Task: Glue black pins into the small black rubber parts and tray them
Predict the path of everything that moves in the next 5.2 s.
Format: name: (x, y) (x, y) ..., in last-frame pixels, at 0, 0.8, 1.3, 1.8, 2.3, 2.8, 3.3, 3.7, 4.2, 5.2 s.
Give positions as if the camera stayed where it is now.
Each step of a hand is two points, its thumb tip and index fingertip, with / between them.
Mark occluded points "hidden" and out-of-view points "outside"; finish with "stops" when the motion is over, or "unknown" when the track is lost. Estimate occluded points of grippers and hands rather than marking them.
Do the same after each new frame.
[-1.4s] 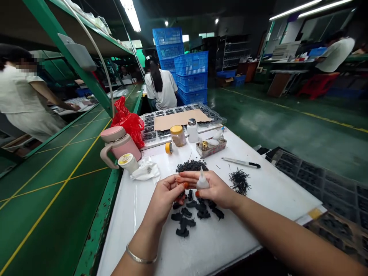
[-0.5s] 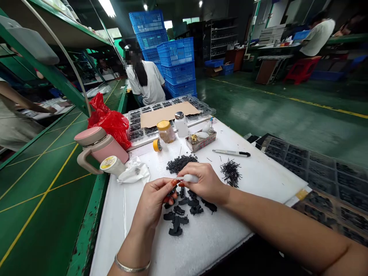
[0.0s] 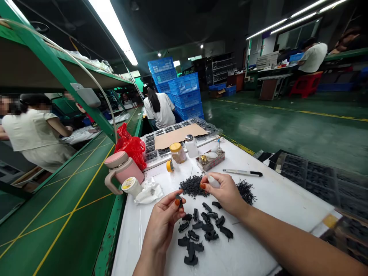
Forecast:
white glue squeeze bottle: (213, 182) (200, 186) (200, 193) (197, 200) (199, 201) (193, 207) (197, 198) (198, 193) (201, 173) (202, 179)
small black rubber part: (179, 202) (176, 201) (183, 198) (180, 198) (183, 198) (185, 196) (184, 196) (182, 196) (181, 198) (179, 195)
left hand: (182, 199)/(181, 192) (174, 198)/(175, 194) (182, 200)/(184, 191) (184, 204)/(182, 195) (186, 206)/(181, 194) (186, 200)/(182, 193) (187, 204)/(183, 197) (185, 201)/(183, 197) (183, 201)/(182, 195) (181, 200)/(179, 195)
right hand: (201, 186)/(203, 187) (188, 193)/(190, 194) (190, 197)/(188, 196) (194, 202)/(189, 202) (195, 202)/(191, 202) (191, 206)/(191, 206) (190, 200)/(192, 203) (190, 196)/(192, 198) (199, 176)/(195, 159) (197, 185)/(202, 177)

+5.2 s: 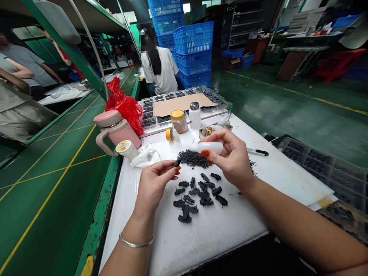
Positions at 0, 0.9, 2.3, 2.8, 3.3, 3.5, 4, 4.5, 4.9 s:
white glue squeeze bottle: (209, 148) (189, 195) (206, 169) (202, 175) (196, 179) (196, 176) (201, 165) (202, 161) (205, 147)
small black rubber part: (177, 163) (161, 165) (172, 171) (175, 172) (181, 172) (182, 172) stops
left hand: (180, 168)/(178, 163) (166, 169)/(161, 165) (178, 175)/(170, 173) (181, 176)/(174, 173) (184, 176)/(179, 174) (184, 176)/(180, 173) (185, 175)/(181, 173) (185, 174)/(180, 171) (184, 173)/(178, 171)
right hand: (202, 154)/(209, 146) (196, 186)/(190, 194) (193, 172)/(189, 169) (196, 178)/(193, 175) (196, 178)/(192, 177) (196, 177)/(191, 175) (188, 171)/(193, 170) (189, 166)/(193, 164) (198, 152)/(195, 133)

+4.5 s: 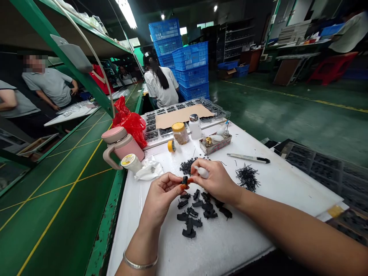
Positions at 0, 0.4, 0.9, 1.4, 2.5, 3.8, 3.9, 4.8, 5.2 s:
white glue squeeze bottle: (202, 172) (204, 159) (202, 170) (199, 174) (206, 159) (199, 173) stops
right hand: (190, 178)/(194, 175) (198, 164)/(194, 146) (194, 180)/(196, 172) (191, 180)/(194, 175) (202, 161)/(203, 158) (194, 178)/(195, 173) stops

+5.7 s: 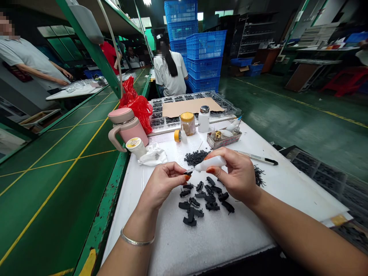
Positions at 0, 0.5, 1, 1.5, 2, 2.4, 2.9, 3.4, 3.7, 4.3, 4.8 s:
white glue squeeze bottle: (211, 163) (212, 162) (214, 159) (211, 168) (213, 168) (212, 164) (224, 149) (221, 146) (220, 149) (221, 153) (220, 163)
small black rubber part: (188, 172) (189, 172) (191, 169) (195, 169) (196, 168) (196, 166) (210, 148) (208, 146) (206, 150) (207, 154) (204, 165)
left hand: (193, 177)/(187, 175) (192, 177)/(187, 175) (192, 174)/(187, 173) (196, 173)/(193, 171) (198, 173)/(191, 175) (199, 173)/(192, 177) (181, 163)/(178, 167) (196, 169)/(196, 168) (199, 171)/(203, 171) (194, 167)/(194, 166) (191, 171)/(187, 165)
right hand: (206, 168)/(207, 163) (208, 166)/(209, 161) (202, 164)/(204, 160) (197, 172)/(198, 169) (196, 174)/(199, 173) (198, 170)/(201, 173) (210, 152)/(212, 153) (211, 149)/(209, 153) (208, 153)/(208, 158) (207, 157)/(208, 162) (205, 168)/(207, 172)

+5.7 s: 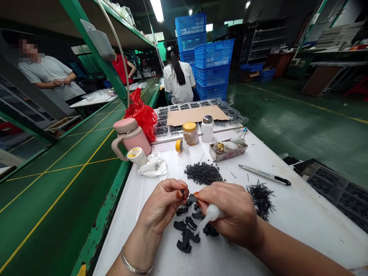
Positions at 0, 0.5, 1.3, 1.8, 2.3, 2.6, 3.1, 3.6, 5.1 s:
white glue squeeze bottle: (212, 213) (218, 193) (216, 186) (216, 187) (215, 189) (215, 185) (216, 181) (216, 180) (213, 186)
small black rubber part: (192, 199) (196, 192) (196, 188) stops
thin black pin: (186, 196) (189, 195) (190, 191) (190, 190) stops
left hand: (185, 195)/(181, 190) (189, 196)/(181, 192) (189, 195)/(183, 193) (189, 195)/(184, 193) (190, 193)/(188, 193) (189, 192)/(187, 194) (193, 193)/(188, 188) (193, 193)/(187, 188) (192, 191)/(190, 189)
right hand: (201, 203)/(196, 202) (199, 198)/(200, 203) (198, 192)/(201, 198) (199, 191)/(200, 196) (200, 191)/(201, 199) (200, 190)/(200, 196) (201, 188)/(203, 195) (202, 188)/(204, 194) (203, 189)/(206, 199)

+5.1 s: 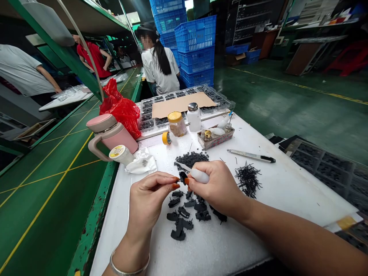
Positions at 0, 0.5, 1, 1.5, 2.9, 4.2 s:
white glue squeeze bottle: (199, 176) (198, 170) (196, 178) (194, 183) (195, 174) (194, 180)
small black rubber part: (183, 177) (182, 178) (178, 183) (176, 189) (176, 182) (175, 186)
left hand: (178, 184)/(176, 182) (179, 185)/(177, 184) (176, 193)/(169, 191) (177, 193)/(169, 191) (174, 189)/(180, 177) (177, 193)/(181, 180)
right hand: (189, 180)/(193, 189) (185, 181)/(186, 184) (184, 183)/(188, 190) (183, 188)/(194, 194) (177, 186)/(183, 186) (178, 190)/(183, 192)

